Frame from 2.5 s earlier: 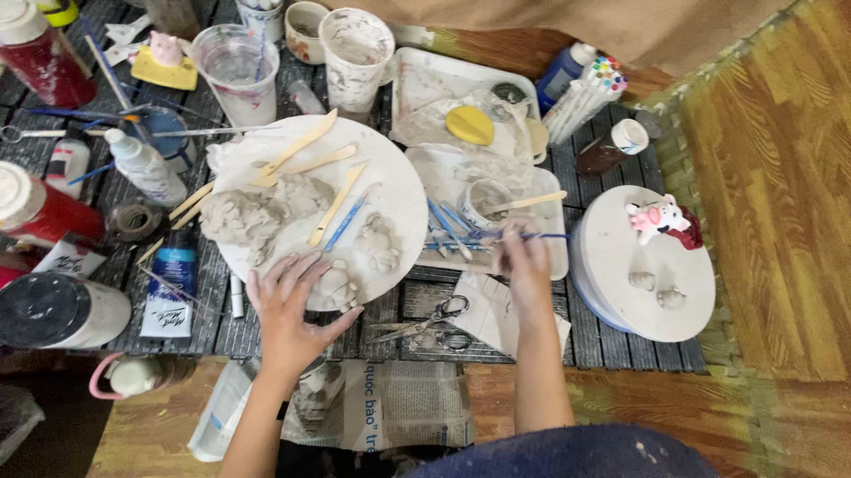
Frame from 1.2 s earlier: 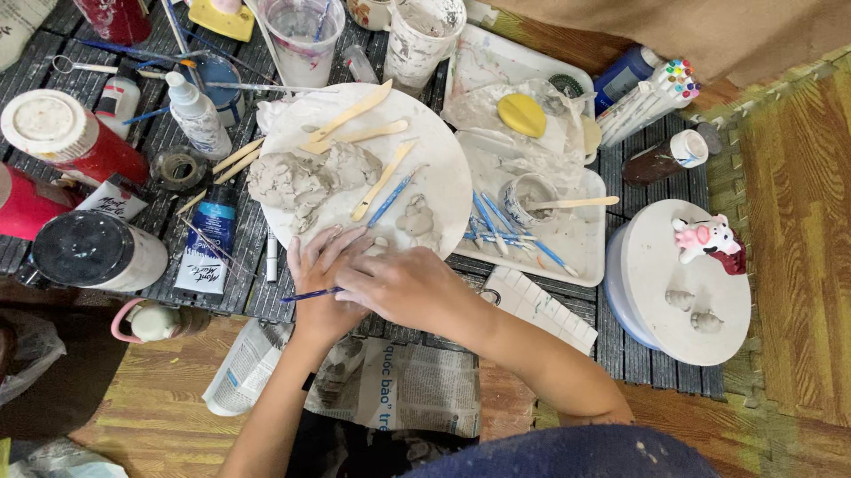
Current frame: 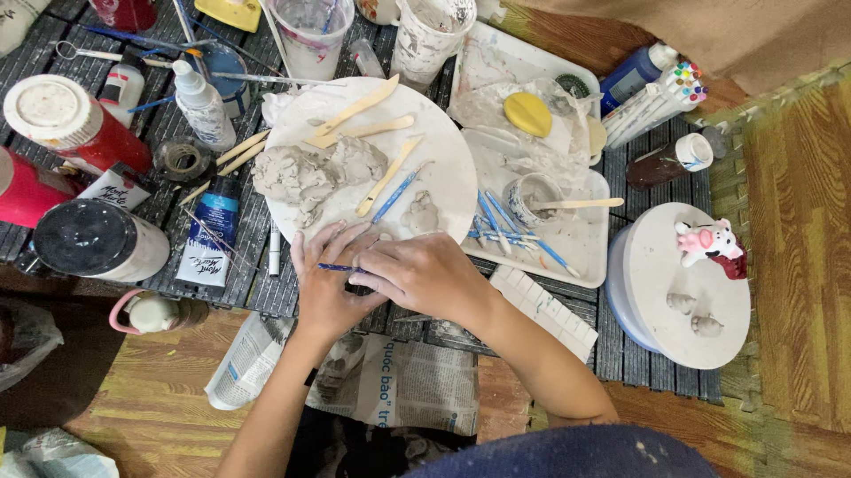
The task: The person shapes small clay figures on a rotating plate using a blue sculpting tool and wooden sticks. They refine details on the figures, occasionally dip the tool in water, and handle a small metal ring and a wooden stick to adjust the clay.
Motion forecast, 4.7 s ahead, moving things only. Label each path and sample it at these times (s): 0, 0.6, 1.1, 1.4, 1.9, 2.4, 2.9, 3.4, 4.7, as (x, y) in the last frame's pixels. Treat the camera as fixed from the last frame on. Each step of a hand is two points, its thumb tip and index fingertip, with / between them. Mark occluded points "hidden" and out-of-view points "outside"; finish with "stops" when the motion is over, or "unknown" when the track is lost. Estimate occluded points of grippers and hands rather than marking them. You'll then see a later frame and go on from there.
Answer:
dark blue long paintbrush: (362, 271) (459, 236) (453, 242) (460, 247) (477, 264) (460, 274) (435, 291) (463, 245) (453, 270)
right hand: (357, 284)/(364, 265) (461, 227)/(453, 229) (460, 234)/(452, 236) (470, 239)/(460, 240) (465, 263)/(465, 262) (441, 270)/(446, 264) (408, 287)/(421, 283) (454, 243)/(453, 243) (433, 265)/(444, 262)

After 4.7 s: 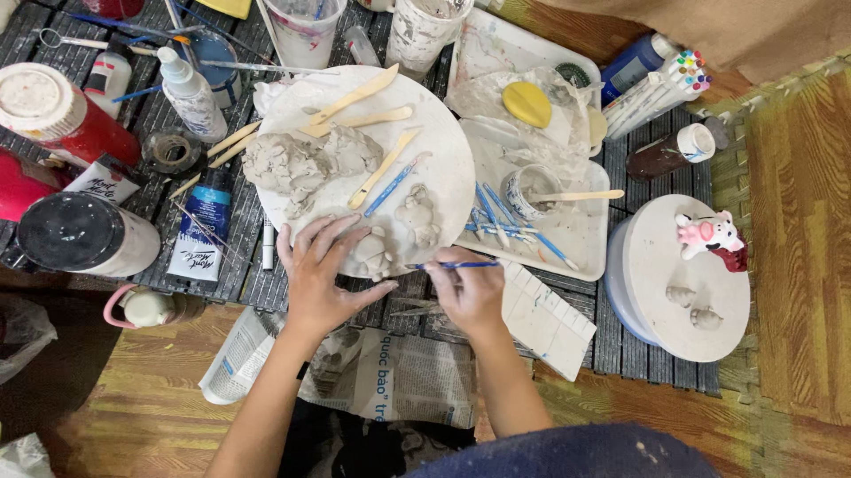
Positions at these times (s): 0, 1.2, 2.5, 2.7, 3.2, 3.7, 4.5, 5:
dark blue long paintbrush: (449, 266) (617, 246) (561, 213) (577, 208) (564, 209) (599, 225) (488, 289) (469, 295)
flat wooden stirring stick: (580, 195) (580, 195) (539, 177) (540, 178) (542, 184) (527, 167) stops
small grey clay figure: (372, 252) (382, 268) (382, 268) (382, 268) (382, 268) (382, 268) (382, 268) (375, 264)
left hand: (393, 288)/(368, 234) (395, 284)/(366, 221) (512, 180)/(531, 170) (513, 175)/(531, 167) (512, 194)/(528, 181) (510, 187)/(515, 155) (392, 301)/(365, 231) (389, 296)/(364, 239)
right hand: (429, 260)/(440, 257) (606, 239)/(605, 235) (556, 212)/(561, 208) (564, 205)/(565, 204) (555, 208)/(557, 205) (602, 221)/(591, 223) (477, 281)/(473, 276) (451, 288)/(453, 281)

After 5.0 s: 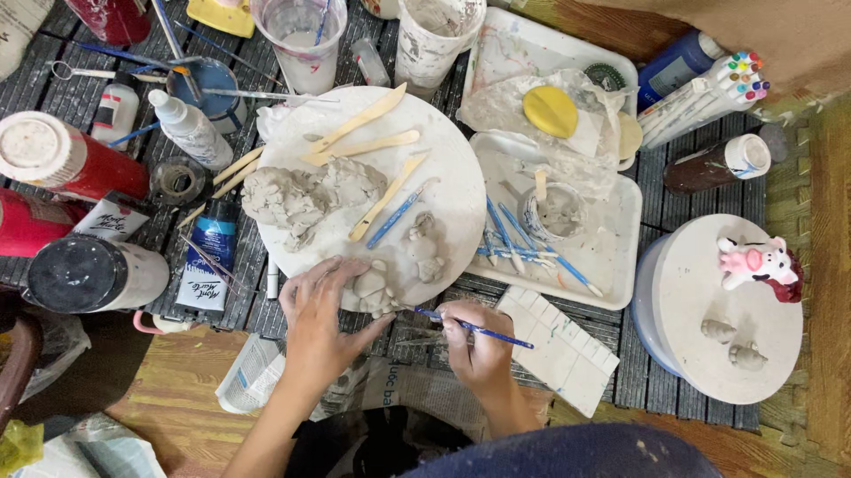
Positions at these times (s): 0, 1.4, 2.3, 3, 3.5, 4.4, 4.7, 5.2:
dark blue long paintbrush: (465, 325) (357, 332) (440, 266) (463, 299) (463, 355) (461, 371) (450, 370) (457, 374)
right hand: (447, 317)/(449, 310) (353, 334)/(365, 316) (451, 240)/(446, 246) (484, 290)/(484, 289) (448, 352)/(460, 339) (448, 364)/(460, 356) (436, 363)/(449, 353) (450, 360)/(451, 352)

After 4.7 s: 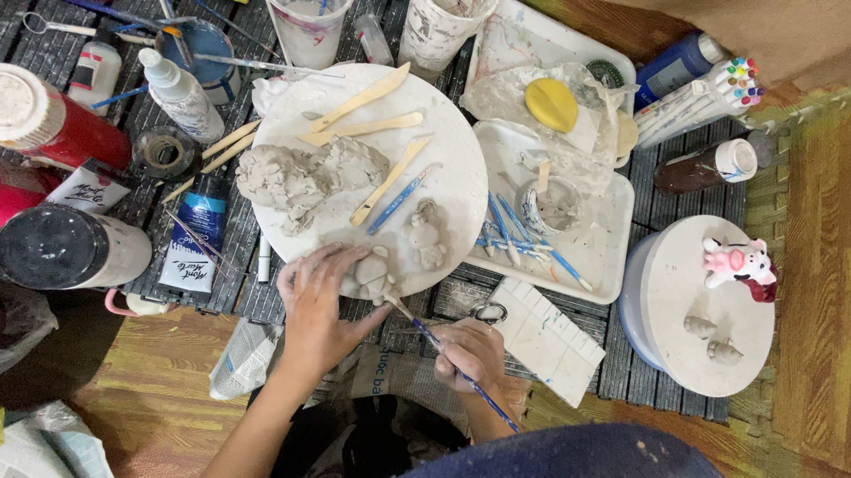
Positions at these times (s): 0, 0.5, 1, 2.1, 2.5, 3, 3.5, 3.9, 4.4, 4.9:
dark blue long paintbrush: (452, 361) (458, 366) (453, 364) (633, 322) (639, 313) (636, 305) (631, 306) (630, 307) (633, 310) (535, 319)
small grey clay figure: (371, 275) (371, 276) (369, 277) (356, 279) (352, 279) (351, 280) (353, 278) (353, 278) (355, 278) (363, 277)
left hand: (387, 309)/(362, 250) (386, 309)/(358, 251) (386, 311)/(358, 251) (378, 314)/(346, 254) (381, 316)/(341, 248) (371, 326)/(343, 255) (359, 314)/(336, 248) (370, 328)/(346, 255) (368, 318)/(351, 255) (377, 316)/(353, 255)
right hand: (438, 354)/(450, 344) (452, 352)/(452, 344) (434, 353)/(439, 341) (635, 310)/(619, 307) (641, 298)/(624, 296) (640, 294)/(622, 292) (632, 292)/(615, 292) (630, 294)/(612, 295) (631, 295)/(615, 296) (538, 323)/(513, 305)

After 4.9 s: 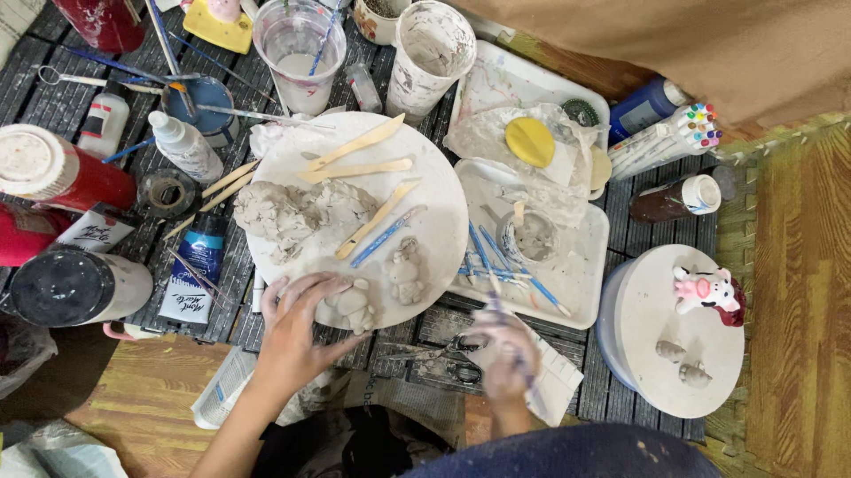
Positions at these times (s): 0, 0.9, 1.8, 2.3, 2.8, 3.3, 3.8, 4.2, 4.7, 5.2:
dark blue long paintbrush: (512, 343) (409, 330) (390, 336) (391, 342) (387, 338) (446, 330) (604, 269) (602, 268) (612, 275) (604, 283)
small grey clay figure: (350, 304) (355, 294) (346, 296) (345, 295) (347, 293) (347, 296) (349, 292) (357, 291) stops
left hand: (363, 341)/(340, 284) (367, 332)/(345, 267) (352, 331)/(321, 264) (356, 337)/(329, 264) (359, 330)/(326, 260) (364, 332)/(330, 260) (357, 315)/(339, 264) (371, 313)/(360, 263) stops
right hand: (514, 347)/(491, 329) (392, 326)/(396, 322) (383, 339)/(381, 337) (379, 348)/(377, 345) (378, 345)/(379, 338) (440, 330)/(433, 325) (607, 264)/(606, 261) (600, 261)/(601, 264) (610, 268)/(612, 272) (599, 278)/(600, 276)

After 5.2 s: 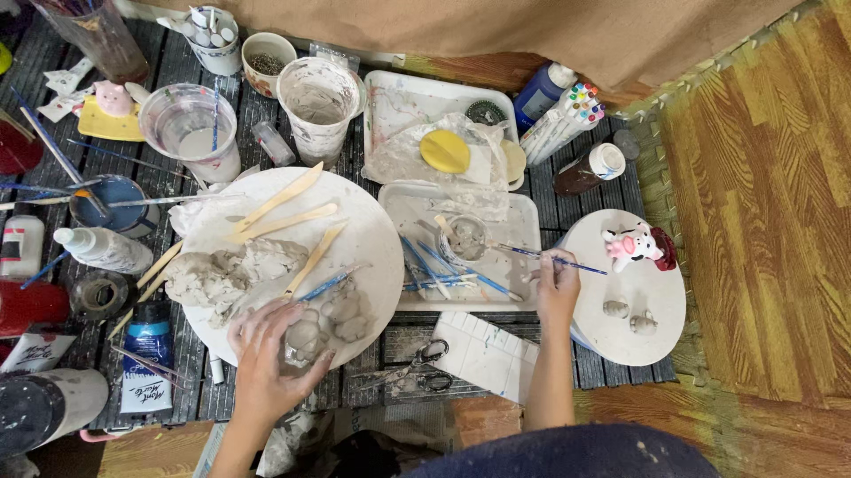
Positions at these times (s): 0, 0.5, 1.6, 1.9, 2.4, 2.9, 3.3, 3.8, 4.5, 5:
dark blue long paintbrush: (549, 259) (539, 205) hidden hidden hidden hidden hidden hidden hidden hidden
light blue short paintbrush: (215, 119) (215, 119) (227, 130) (220, 117) (396, 297) (386, 339) (374, 352) (371, 338) (386, 316) (384, 323)
small grey clay figure: (306, 335) (322, 333) (335, 328) (322, 332) (301, 335) stops
left hand: (330, 355)/(299, 309) (343, 354)/(320, 311) (334, 351)/(315, 315) (331, 355)/(308, 314) (318, 371)/(284, 307) (315, 368)/(286, 313) stops
right hand: (544, 256)/(545, 254) (526, 198)/(528, 197) (235, 116)/(247, 99) (253, 71)/(256, 71) (427, 268)/(426, 269) (407, 329)/(412, 320) (388, 349)/(387, 347) (397, 324)/(398, 319) (408, 299)/(411, 291) (409, 304)/(414, 297)

